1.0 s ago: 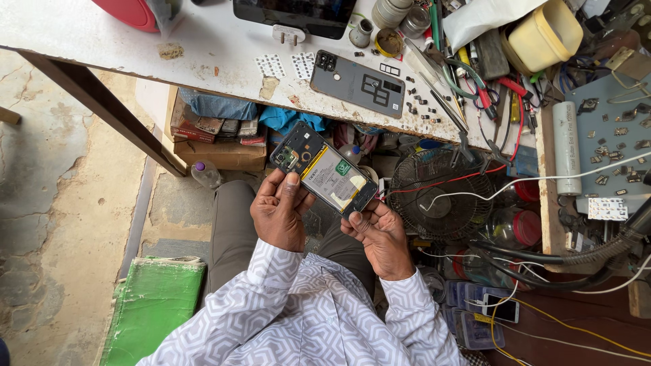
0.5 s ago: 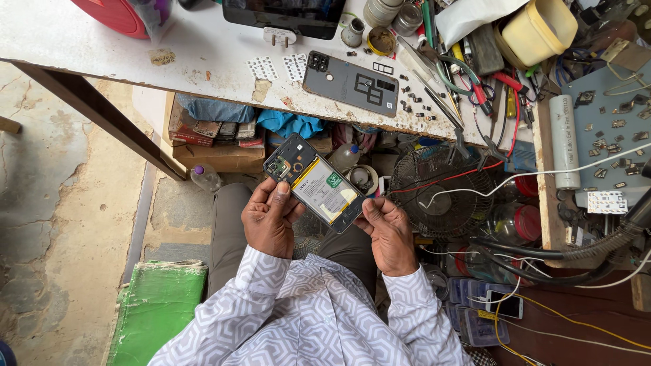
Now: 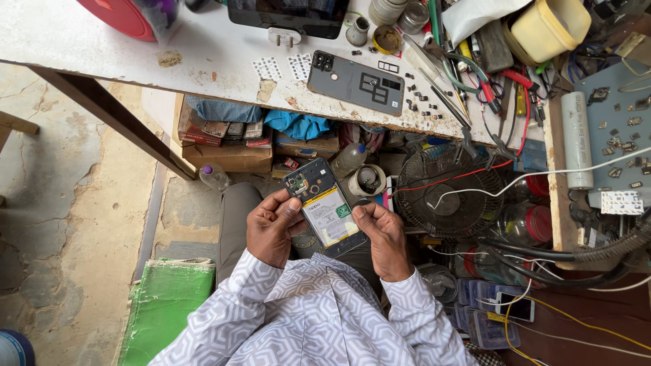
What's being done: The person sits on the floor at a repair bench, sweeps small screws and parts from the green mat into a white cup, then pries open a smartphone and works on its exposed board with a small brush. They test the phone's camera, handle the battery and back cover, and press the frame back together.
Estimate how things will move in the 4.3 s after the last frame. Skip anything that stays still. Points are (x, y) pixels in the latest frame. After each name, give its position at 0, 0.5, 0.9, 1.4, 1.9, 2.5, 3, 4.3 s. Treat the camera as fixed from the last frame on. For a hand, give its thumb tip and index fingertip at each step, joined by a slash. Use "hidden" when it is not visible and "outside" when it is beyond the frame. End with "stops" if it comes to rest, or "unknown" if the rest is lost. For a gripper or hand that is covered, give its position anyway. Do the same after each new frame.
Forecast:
opened black smartphone with exposed battery: (324, 207) (329, 232) (334, 250) (335, 250) (332, 245) (327, 250) (330, 236) (303, 223)
left hand: (294, 201)/(299, 191) (305, 220)/(313, 210) (313, 232)/(321, 222) (313, 234)/(320, 227) (305, 215)/(319, 209) (303, 213)/(307, 207) (308, 213)/(312, 211) (266, 206)/(271, 197)
right hand: (358, 208)/(352, 212) (351, 209)/(349, 211) (356, 208)/(349, 213) (350, 233)/(349, 218) (338, 240)/(346, 238) (327, 246)/(336, 245) (324, 240)/(331, 230) (306, 231)/(315, 220)

